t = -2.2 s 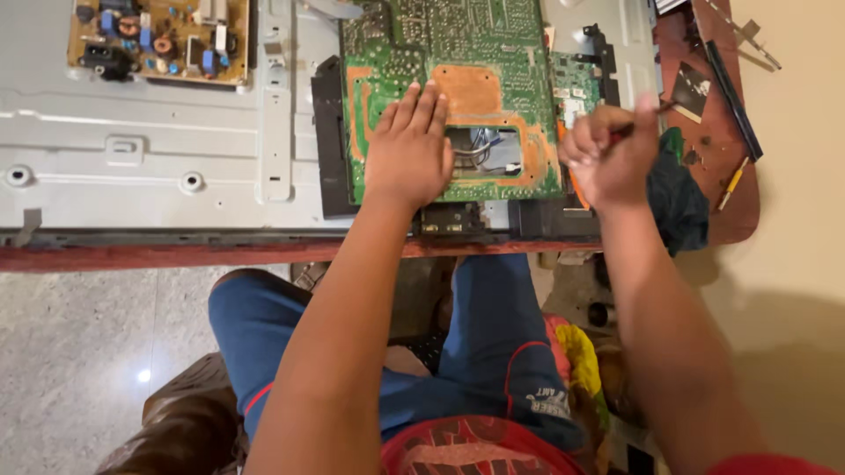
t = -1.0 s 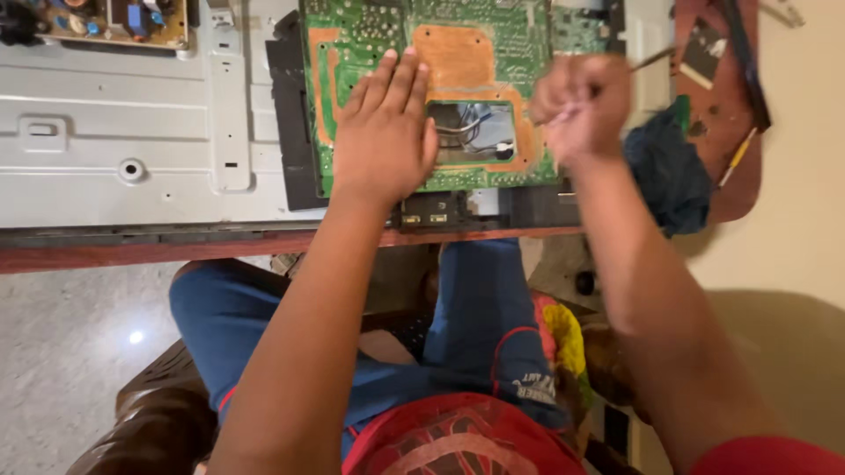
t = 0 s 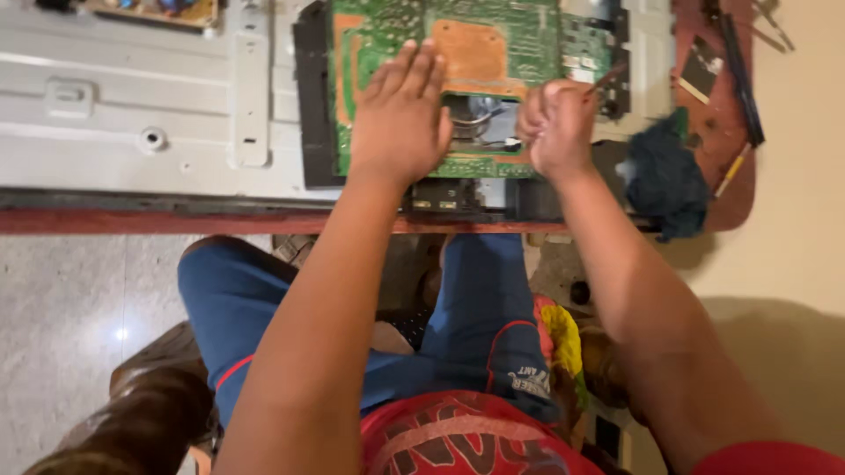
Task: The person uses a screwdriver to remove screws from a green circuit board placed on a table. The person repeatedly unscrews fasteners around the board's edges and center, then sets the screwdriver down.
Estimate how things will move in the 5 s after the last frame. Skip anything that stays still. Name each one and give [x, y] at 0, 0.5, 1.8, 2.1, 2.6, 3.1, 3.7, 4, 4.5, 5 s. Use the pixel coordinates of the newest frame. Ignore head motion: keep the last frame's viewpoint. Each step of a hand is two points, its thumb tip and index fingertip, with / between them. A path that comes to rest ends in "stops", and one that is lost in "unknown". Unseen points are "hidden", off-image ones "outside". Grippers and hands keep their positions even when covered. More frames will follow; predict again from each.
thin red and black screwdriver: [581, 95] [560, 92] [597, 92] [581, 128] [590, 106] [571, 117] [584, 95] [585, 104] [583, 104] [584, 83]
left hand: [442, 111]/[435, 52] [441, 118]/[435, 62] [442, 116]/[438, 63] [446, 125]/[441, 68] [442, 115]/[437, 62] stops
right hand: [552, 89]/[559, 117] [543, 73]/[548, 100] [613, 71]/[596, 94] [561, 132]/[573, 116] [597, 85]/[574, 134] [560, 98]/[560, 138] [554, 87]/[568, 122] [557, 95]/[568, 133] [560, 87]/[565, 126] [571, 58]/[572, 95]

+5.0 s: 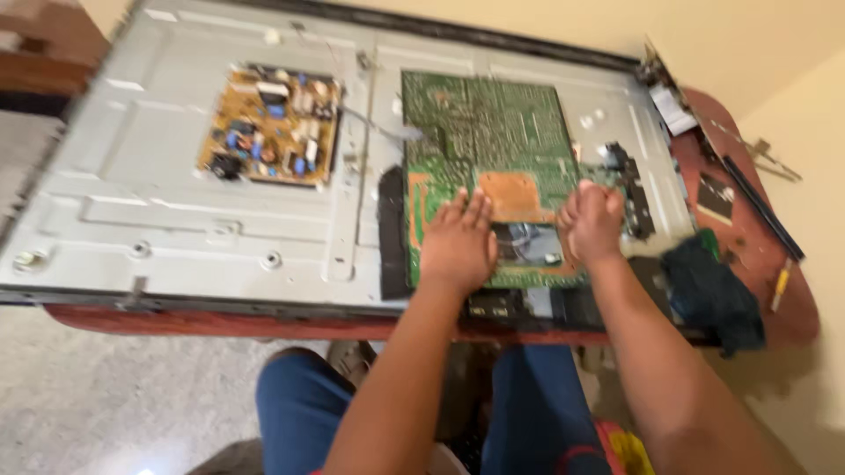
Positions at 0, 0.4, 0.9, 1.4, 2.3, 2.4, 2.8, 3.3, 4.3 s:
thin red and black screwdriver: [597, 203] [603, 220] [584, 195] [598, 210] [582, 209] [589, 214] [641, 219] [613, 218] [611, 210]
right hand: [582, 187]/[589, 213] [580, 217]/[593, 241] [567, 189]/[577, 216] [579, 204]/[589, 231] [570, 200]/[577, 229] [568, 206]/[577, 231] [647, 198]/[638, 230] [615, 199]/[613, 226] [591, 205]/[605, 233]

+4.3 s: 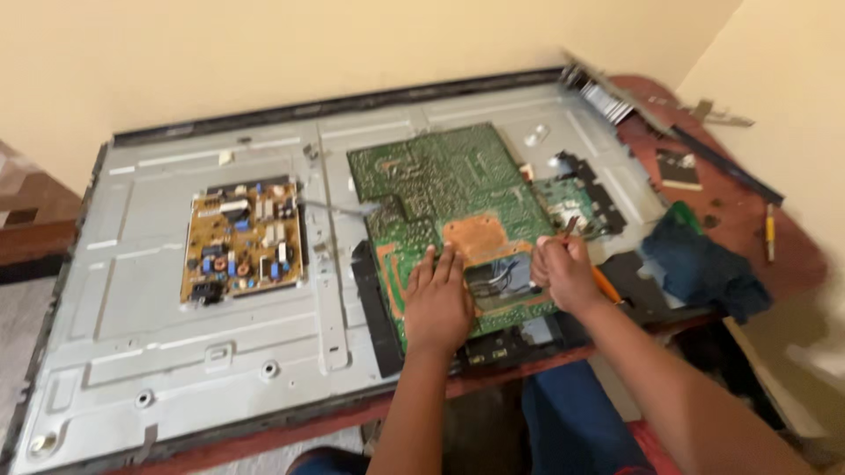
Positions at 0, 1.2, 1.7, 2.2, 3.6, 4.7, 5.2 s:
thin red and black screwdriver: [562, 241] [543, 235] [583, 245] [543, 234] [552, 247] [545, 231] [559, 257]
left hand: [459, 286]/[455, 254] [445, 302]/[452, 281] [453, 301]/[447, 285] stops
right hand: [543, 241]/[564, 264] [533, 219]/[544, 244] [571, 232]/[587, 261] [534, 226]/[550, 250] [545, 230]/[553, 253] [529, 229]/[545, 247] [536, 234]/[555, 260]

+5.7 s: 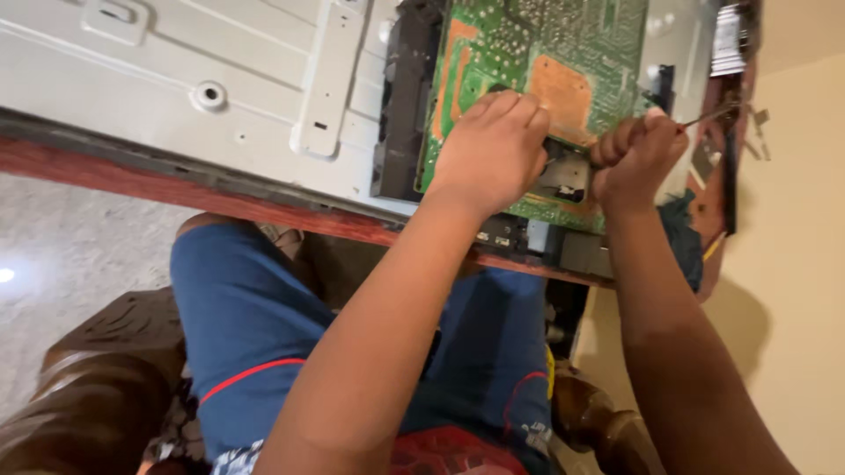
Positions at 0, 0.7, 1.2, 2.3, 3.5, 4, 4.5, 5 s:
thin red and black screwdriver: [660, 133] [666, 184] [655, 145] [666, 144] [679, 177] [655, 157] [634, 136] [634, 179]
right hand: [650, 111]/[643, 145] [664, 155]/[654, 188] [648, 116]/[644, 148] [679, 121]/[648, 161] [710, 160]/[651, 204] [629, 141]/[623, 176] [621, 118]/[609, 154] [624, 159]/[610, 192]

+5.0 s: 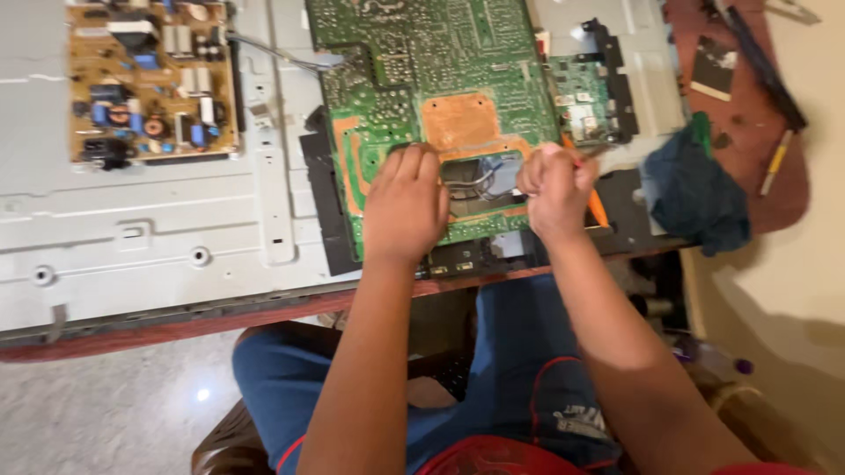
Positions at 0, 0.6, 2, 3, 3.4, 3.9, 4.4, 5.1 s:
thin red and black screwdriver: [573, 162] [568, 174] [541, 151] [571, 130] [566, 118] [560, 144] [573, 154] [554, 120]
right hand: [553, 150]/[558, 184] [546, 159]/[551, 194] [510, 129]/[511, 156] [549, 119]/[553, 150] [540, 103]/[548, 133] [530, 138]/[545, 167] [544, 138]/[558, 169] [527, 113]/[539, 143]

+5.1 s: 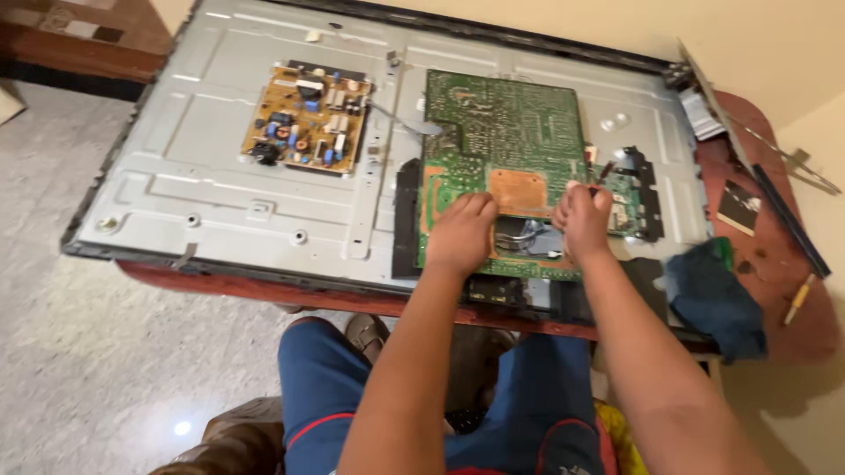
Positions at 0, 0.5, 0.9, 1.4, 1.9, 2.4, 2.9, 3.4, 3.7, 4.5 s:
thin red and black screwdriver: [593, 190] [635, 299] [648, 315] [594, 260] [596, 246] [602, 253] [595, 248] [591, 234] [579, 238] [569, 240]
left hand: [483, 220]/[493, 205] [489, 222]/[491, 203] [492, 222]/[489, 207] [489, 218]/[488, 202] [488, 218]/[488, 204] [487, 220]/[487, 203] [492, 212]/[488, 205] [561, 254]/[563, 226] [511, 229]/[509, 200] [471, 218]/[462, 186]
right hand: [571, 183]/[579, 206] [662, 279]/[634, 287] [616, 296]/[612, 285] [573, 249]/[585, 249] [576, 240]/[585, 239] [580, 248]/[587, 246] [575, 239]/[585, 236] [575, 224]/[585, 225] [562, 226]/[570, 226] [552, 238]/[562, 237]

